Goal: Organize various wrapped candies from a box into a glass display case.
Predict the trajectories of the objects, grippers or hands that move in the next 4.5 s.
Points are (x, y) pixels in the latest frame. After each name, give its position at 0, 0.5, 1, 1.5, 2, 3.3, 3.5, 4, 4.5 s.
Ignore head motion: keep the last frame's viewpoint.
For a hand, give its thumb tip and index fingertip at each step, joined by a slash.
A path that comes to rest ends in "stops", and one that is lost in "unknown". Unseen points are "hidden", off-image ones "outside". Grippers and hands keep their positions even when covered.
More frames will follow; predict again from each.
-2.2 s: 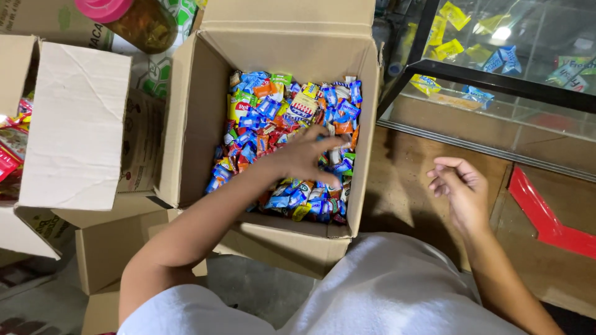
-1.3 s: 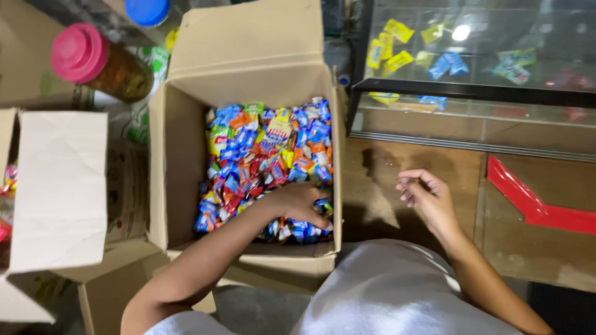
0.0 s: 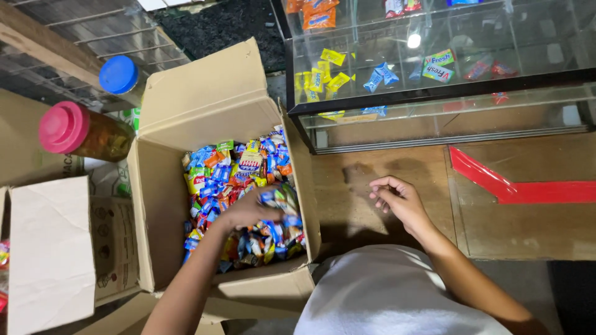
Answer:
handful of assorted wrapped candies: (277, 205) (240, 196) (239, 195) (265, 208) (268, 207) (221, 157) (276, 149) (414, 149) (447, 133)
dark brown wrapped candy: hidden hidden hidden hidden hidden (276, 164) (327, 173) (406, 189) (452, 187)
green V-Fresh candy: hidden hidden hidden hidden hidden (178, 128) (247, 119) (410, 108) (445, 95)
left hand: (281, 218)/(282, 191) (236, 178)/(239, 179) (250, 207)/(237, 187) (269, 242)/(280, 200) (266, 244)/(285, 208) (205, 144)/(212, 137) (268, 136)/(272, 125) (416, 127)/(425, 120) (452, 114)/(459, 111)
right hand: (378, 190)/(372, 187) (368, 190)/(361, 187) (348, 199)/(343, 197) (354, 205)/(349, 202) (352, 207)/(347, 205) (355, 197)/(349, 194) (368, 190)/(362, 188) (444, 193)/(428, 183) (514, 189)/(504, 169)

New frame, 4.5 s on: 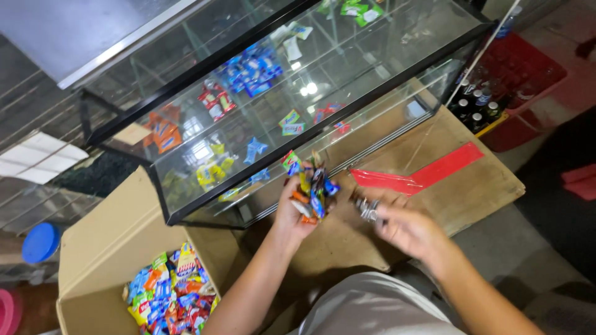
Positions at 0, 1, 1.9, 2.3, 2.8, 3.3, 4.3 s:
handful of assorted wrapped candies: (311, 188) (331, 198) (348, 209) (346, 208) (344, 196) (337, 200) (346, 192)
dark brown wrapped candy: (368, 209) (402, 59) (408, 59) (408, 59) (408, 59) (408, 59) hidden
dark brown wrapped candy: hidden hidden (358, 198) (364, 197) (448, 86) (424, 36) (411, 48)
green V-Fresh candy: (292, 162) (316, 170) (340, 179) (337, 177) (334, 170) (326, 178) (334, 164)
left hand: (305, 173)/(310, 168) (326, 183)/(331, 176) (345, 194)/(353, 187) (343, 193)/(351, 183) (346, 185)/(347, 178) (338, 190)/(339, 182) (345, 178)/(350, 171)
right hand: (382, 207)/(370, 192) (427, 59)/(423, 49) (370, 203)/(364, 193) (384, 192)/(379, 185) (455, 89)/(459, 79) (430, 46)/(434, 21) (404, 149)/(399, 142)

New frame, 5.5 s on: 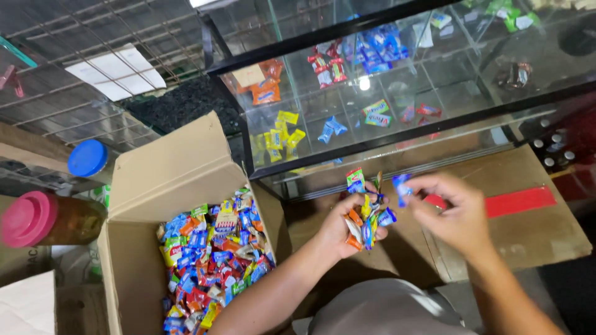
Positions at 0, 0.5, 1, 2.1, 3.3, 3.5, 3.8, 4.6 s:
handful of assorted wrapped candies: (366, 216) (361, 215) (358, 212) (370, 229) (366, 220) (365, 214) (360, 208) (362, 215)
blue wrapped candy: (402, 189) outside hidden hidden hidden hidden hidden hidden
green V-Fresh candy: (355, 181) (355, 186) (354, 187) (372, 190) hidden hidden (370, 118) (353, 109)
beige and green wrapped candy: (378, 181) (375, 182) (370, 178) hidden (379, 185) (376, 181) (367, 174) (377, 184)
left hand: (367, 201)/(371, 191) (362, 203)/(366, 191) (361, 199)/(363, 190) (377, 215)/(386, 210) (370, 205)/(372, 197) (368, 201)/(371, 193) (360, 194)/(363, 187) (367, 202)/(371, 195)
right hand: (410, 202)/(409, 186) outside outside (382, 191)/(375, 183) (399, 134)/(399, 124) (395, 126)/(394, 120) (390, 118)/(395, 104) (384, 186)/(374, 173)

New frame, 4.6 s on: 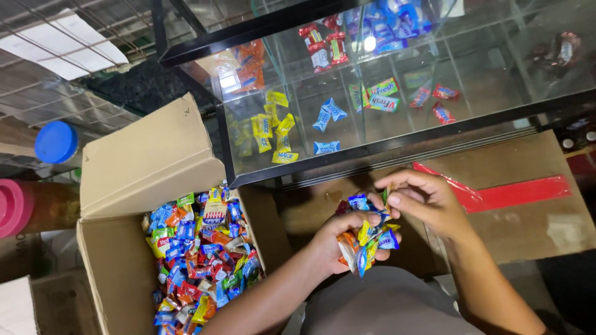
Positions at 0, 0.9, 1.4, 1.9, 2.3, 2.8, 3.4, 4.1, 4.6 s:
handful of assorted wrapped candies: (367, 234) (369, 220) (381, 204) (421, 185) (433, 188) (381, 205) (323, 232) (302, 237) (289, 236)
beige and green wrapped candy: (386, 196) outside outside hidden hidden hidden hidden hidden hidden
yellow wrapped candy: hidden hidden hidden (418, 174) (434, 173) (388, 199) (254, 181) hidden hidden
left hand: (374, 220)/(378, 209) (372, 210)/(376, 197) (382, 206)/(387, 193) (423, 167)/(429, 156) (434, 165)/(442, 157) (383, 181)/(392, 183) (324, 213)/(327, 210) (300, 217)/(304, 214) (286, 216)/(289, 207)
right hand: (393, 198)/(382, 181) outside outside outside (508, 167)/(502, 151) (406, 205)/(401, 197) (270, 174)/(270, 170) (267, 151)/(266, 144) (300, 173)/(294, 165)

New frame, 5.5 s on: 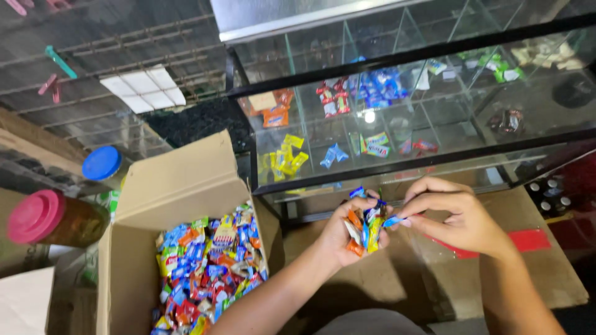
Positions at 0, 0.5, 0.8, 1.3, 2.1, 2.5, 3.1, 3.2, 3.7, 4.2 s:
light blue wrapped candy: (392, 221) (426, 42) hidden hidden hidden hidden hidden hidden hidden hidden
blue wrapped candy: hidden hidden hidden hidden (377, 220) (427, 59) hidden hidden hidden hidden
blue wrapped candy: hidden hidden hidden hidden hidden hidden hidden hidden (382, 209) (398, 188)
left hand: (371, 203)/(374, 197) (372, 205)/(373, 201) (372, 205)/(372, 202) (374, 206)/(375, 199) (370, 201)/(373, 201) (371, 205)/(371, 199) (371, 206)/(381, 190) (373, 207)/(384, 189) (379, 212)/(391, 193) (377, 211)/(382, 201)
right hand: (411, 222)/(405, 214) (437, 51)/(446, 38) (426, 30)/(426, 18) (429, 154)/(427, 144) (396, 232)/(393, 221) (448, 65)/(451, 64) (423, 59)/(415, 57) (410, 113)/(406, 108) (396, 217)/(394, 206) (421, 194)/(419, 189)

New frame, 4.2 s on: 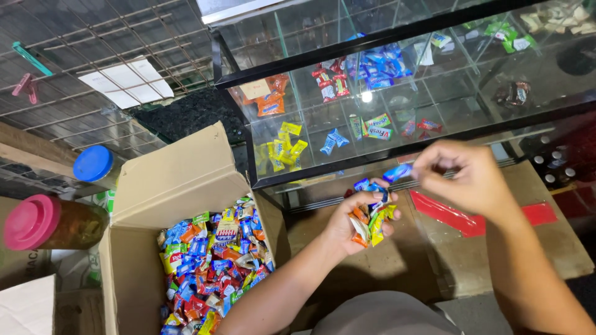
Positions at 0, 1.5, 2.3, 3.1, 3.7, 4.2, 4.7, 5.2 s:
handful of assorted wrapped candies: (372, 214) (377, 227) (377, 228) (377, 225) (381, 231) (378, 230) (378, 227) (386, 245)
blue wrapped candy: (363, 185) (377, 201) (402, 3) hidden hidden hidden hidden hidden
blue wrapped candy: hidden hidden (384, 205) (382, 206) (395, 188) (419, 30) hidden hidden
red and white wrapped candy: hidden (362, 204) (361, 205) (360, 206) (364, 209) (361, 206) (363, 210) (376, 224)
left hand: (378, 197)/(382, 186) (393, 217)/(399, 209) (393, 219)/(399, 202) (392, 220)/(396, 181) (396, 224)/(401, 200) (392, 221)/(398, 200) (395, 223)/(397, 197) (406, 242)/(410, 225)
right hand: (423, 176)/(421, 171) (389, 198)/(390, 196) outside (418, 152)/(410, 149) (415, 195)/(410, 192) (444, 34)/(443, 39) unknown

